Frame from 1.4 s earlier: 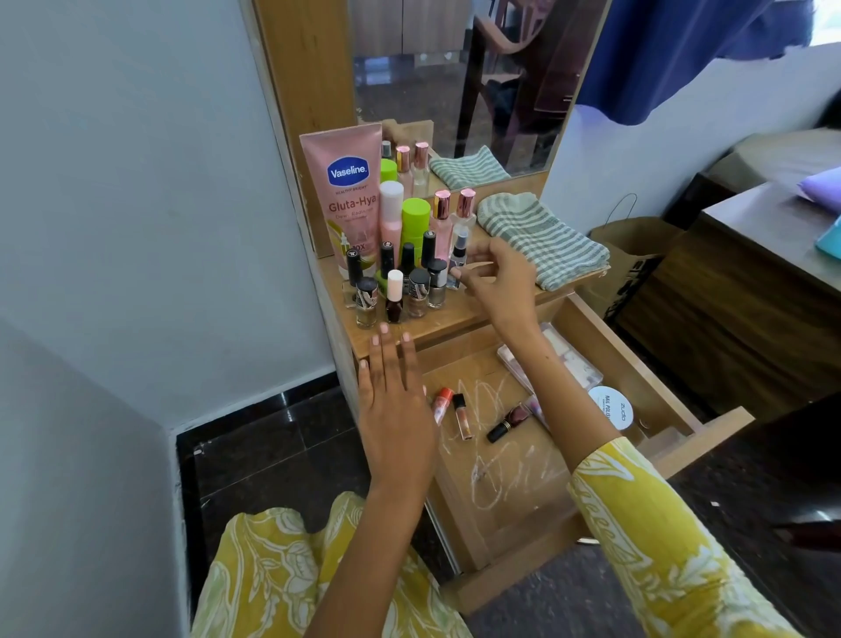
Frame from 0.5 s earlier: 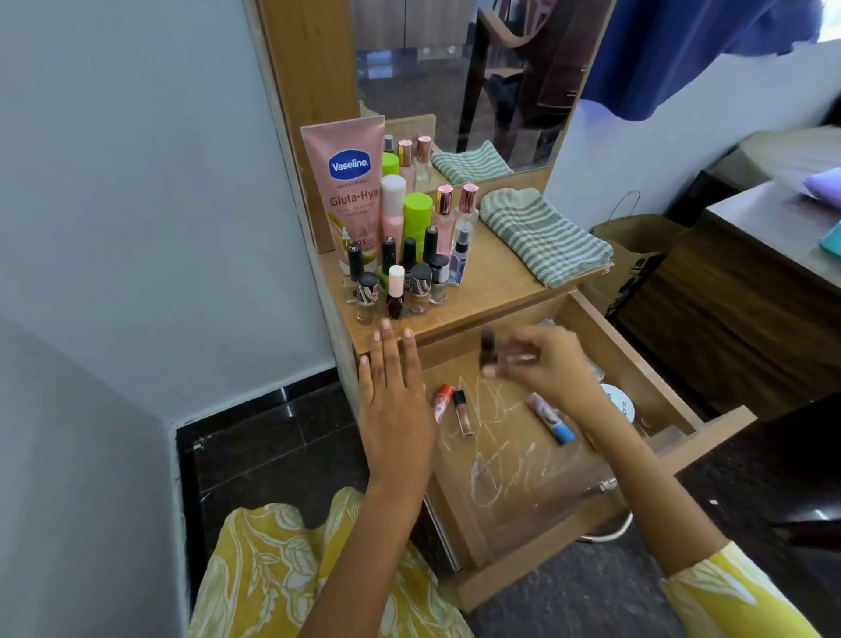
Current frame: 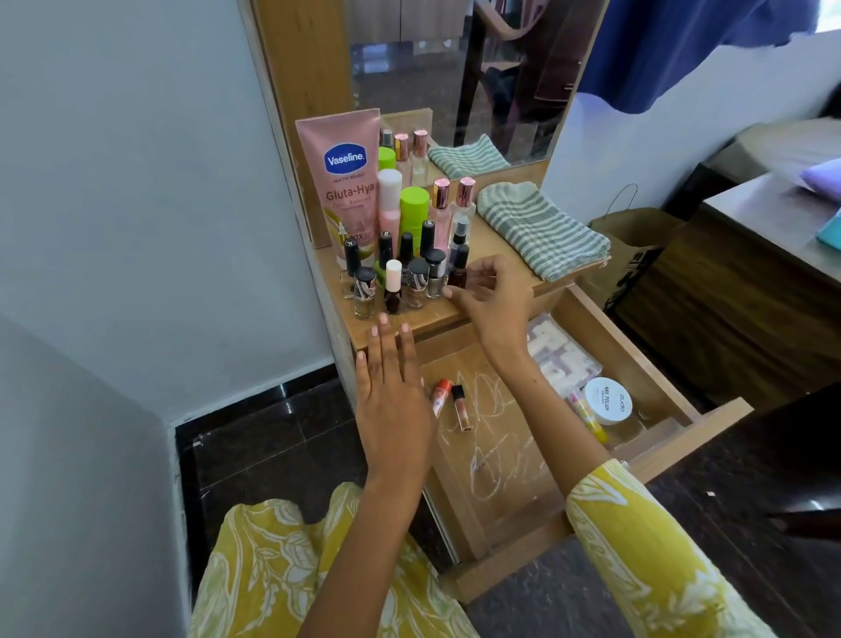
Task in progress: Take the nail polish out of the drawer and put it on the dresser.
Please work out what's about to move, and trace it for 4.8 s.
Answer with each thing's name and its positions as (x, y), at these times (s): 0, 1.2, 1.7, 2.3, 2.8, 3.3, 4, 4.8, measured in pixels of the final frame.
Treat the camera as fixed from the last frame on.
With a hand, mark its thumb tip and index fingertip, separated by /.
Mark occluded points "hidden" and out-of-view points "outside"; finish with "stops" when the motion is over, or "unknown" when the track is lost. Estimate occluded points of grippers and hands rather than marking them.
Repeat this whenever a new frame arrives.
pink lip balm with orange base: (439, 396) (400, 295) stops
peach lip gloss with black cap: (461, 408) hidden (474, 411) (465, 328) (424, 302) stops
lip balm with blue base: (543, 415) (543, 415) (543, 415) (543, 415) (543, 415) (543, 415) (479, 411) (359, 308)
left hand: (431, 376)/(401, 319) (397, 376)/(377, 323) (398, 378)/(380, 323) (399, 377)/(379, 323) (400, 376)/(379, 324) (397, 377)/(378, 323) (417, 366)/(388, 323) (377, 315)/(361, 304)
right hand: (446, 286)/(471, 270) (393, 313)/(404, 296) (485, 387)/(465, 379) (448, 326)/(458, 328) (420, 313)/(424, 311) (433, 331)/(442, 311) (483, 424)/(491, 412) (429, 384)/(420, 383)

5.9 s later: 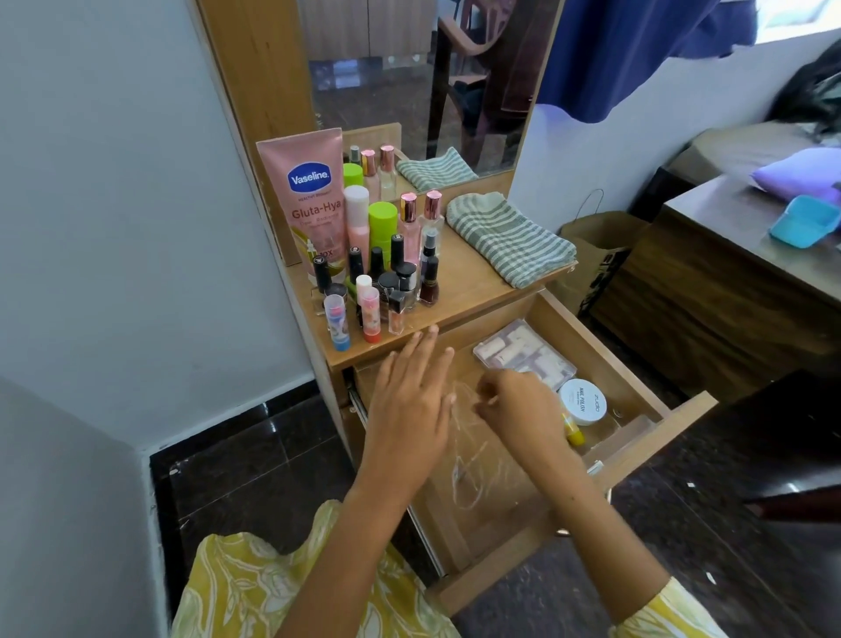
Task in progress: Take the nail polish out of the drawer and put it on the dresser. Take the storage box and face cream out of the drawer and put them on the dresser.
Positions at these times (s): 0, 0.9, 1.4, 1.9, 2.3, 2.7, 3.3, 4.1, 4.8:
lip balm with yellow base: (572, 429) (482, 349) (418, 292) stops
clear plastic storage box: (524, 358) (524, 358) (524, 358) (524, 358) (522, 357) (509, 371) (532, 258) (480, 246) (481, 251)
left hand: (452, 386)/(450, 339) (437, 379)/(414, 320) (435, 382)/(412, 325) (435, 381)/(414, 322) (439, 380)/(416, 324) (439, 379)/(417, 322) stops
right hand: (479, 399)/(478, 388) (472, 358)/(487, 350) (417, 301)/(423, 289) (482, 315)/(491, 318) (505, 398)/(540, 349) (486, 397)/(524, 359) (491, 287)/(535, 269) (449, 269)/(491, 250) (567, 417)/(564, 388)

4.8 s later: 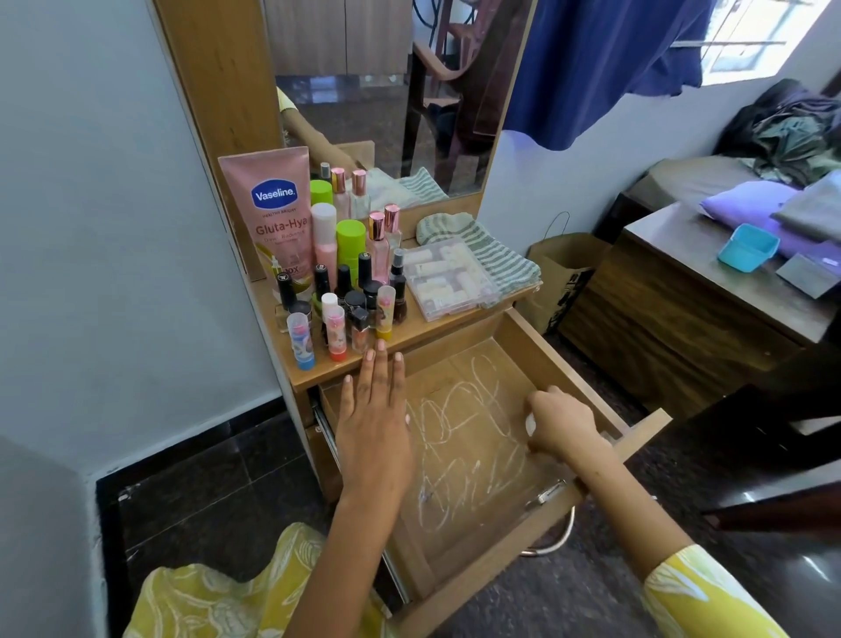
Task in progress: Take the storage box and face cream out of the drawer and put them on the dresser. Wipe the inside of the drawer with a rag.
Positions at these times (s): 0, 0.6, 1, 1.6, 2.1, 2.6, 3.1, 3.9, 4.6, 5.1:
round white face cream jar: (535, 424) (466, 346) (443, 286) (424, 273) stops
green and white checked rag: (486, 251) (486, 251) (486, 251) (486, 251) (486, 251) (485, 247) (487, 245) (495, 254) (499, 256) (522, 328)
left hand: (404, 397)/(389, 339) (404, 398)/(390, 341) (401, 398)/(387, 342) (411, 395)/(392, 337) (472, 359)/(468, 302) (481, 340)/(464, 288) (488, 339)/(458, 292) (505, 343)/(462, 285) (509, 342)/(461, 280) (513, 334)/(461, 275)
right hand: (533, 435)/(530, 406) (448, 369)/(470, 333) (429, 306)/(448, 284) (476, 309)/(492, 280) (516, 306)/(514, 263) (493, 308)/(502, 293) (478, 304)/(477, 285) (472, 314)/(477, 277) (495, 308)/(479, 274) (525, 340)/(511, 335)

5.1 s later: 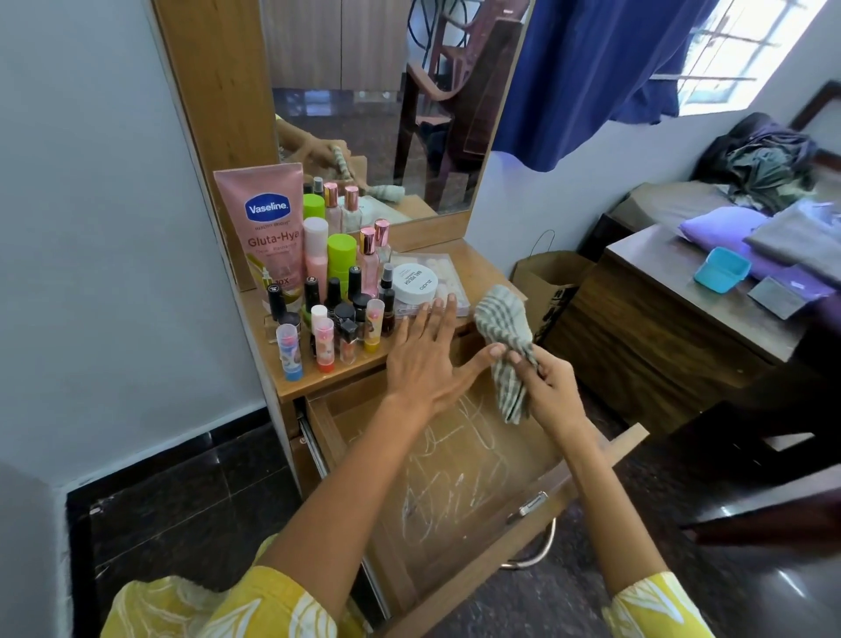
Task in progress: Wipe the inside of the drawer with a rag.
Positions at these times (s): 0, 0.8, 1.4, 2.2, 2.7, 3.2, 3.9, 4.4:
green and white checked rag: (506, 345) (489, 391) (435, 432) (476, 396) (389, 451) (404, 426) (400, 436) (422, 435)
left hand: (499, 349)/(450, 291) (376, 461)/(351, 401) (375, 480)/(351, 411) (366, 480)/(350, 415) (358, 469)/(351, 413) (359, 469)/(347, 413) (361, 466)/(346, 413) (366, 459)/(347, 405)
right hand: (510, 355)/(498, 350) (513, 363)/(499, 351) (423, 459)/(417, 427) (453, 405)/(450, 371) (375, 453)/(346, 425) (397, 447)/(381, 411) (388, 464)/(371, 424) (404, 469)/(396, 423)

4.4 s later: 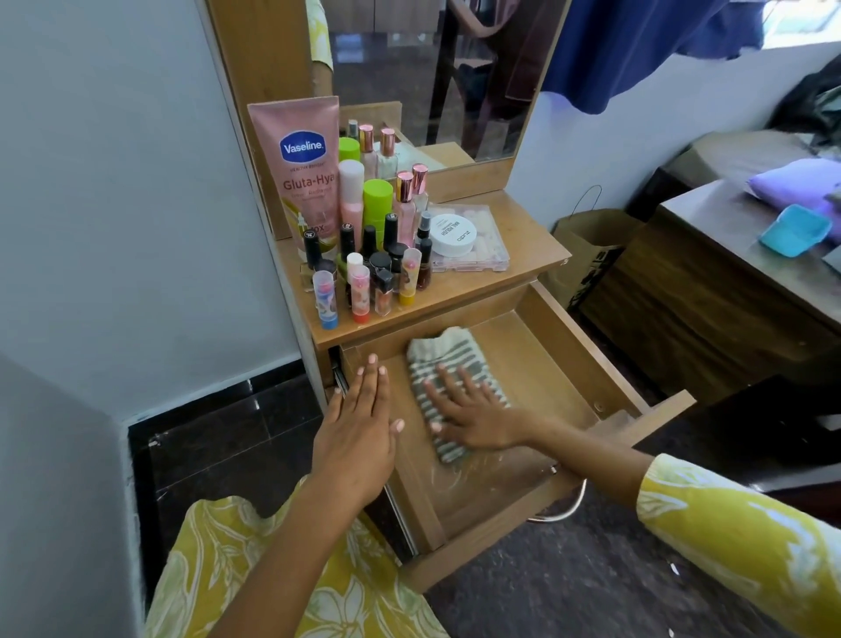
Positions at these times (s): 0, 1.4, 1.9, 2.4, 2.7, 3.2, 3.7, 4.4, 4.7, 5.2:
green and white checked rag: (453, 389) (513, 363) (538, 399) (492, 376) (480, 391) (444, 397) (428, 411) (439, 396) (425, 411) (502, 409)
right hand: (434, 422)/(427, 377) (472, 370)/(503, 322) (473, 409)/(522, 358) (433, 398)/(462, 340) (444, 398)/(447, 354) (405, 388)/(418, 353) (422, 461)/(387, 399) (424, 440)/(409, 363) (416, 468)/(382, 394) (514, 460)/(474, 376)

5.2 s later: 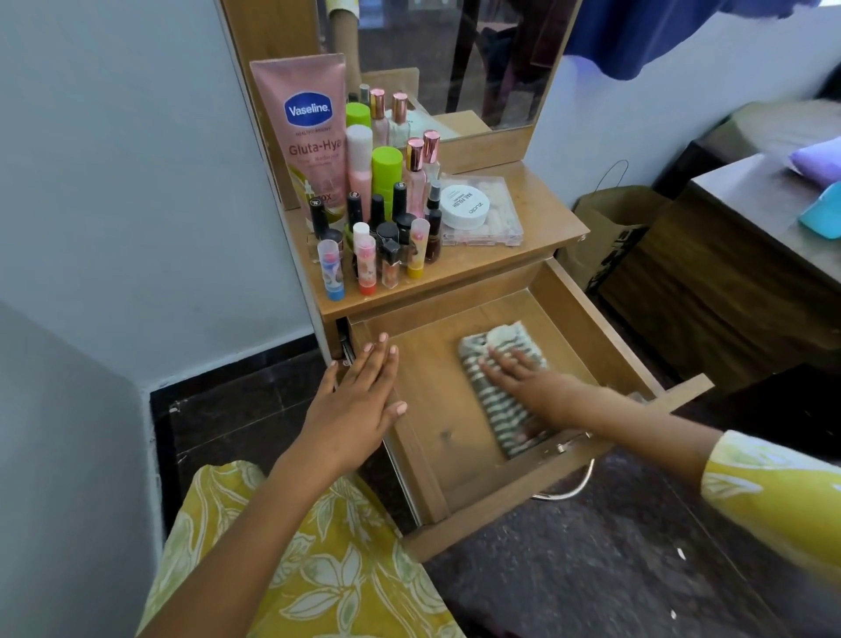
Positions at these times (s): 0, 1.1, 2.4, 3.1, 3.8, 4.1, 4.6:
green and white checked rag: (509, 387) (494, 389) (545, 366) (555, 366) (539, 347) (552, 367) (522, 316)
left hand: (403, 396)/(393, 341) (413, 389)/(383, 336) (429, 401)/(393, 345) stops
right hand: (518, 438)/(481, 353) (503, 450)/(464, 364) (567, 411)/(528, 337) (483, 366)/(543, 348) (493, 354)/(531, 331) (505, 366)/(545, 349) (474, 329)/(500, 306)

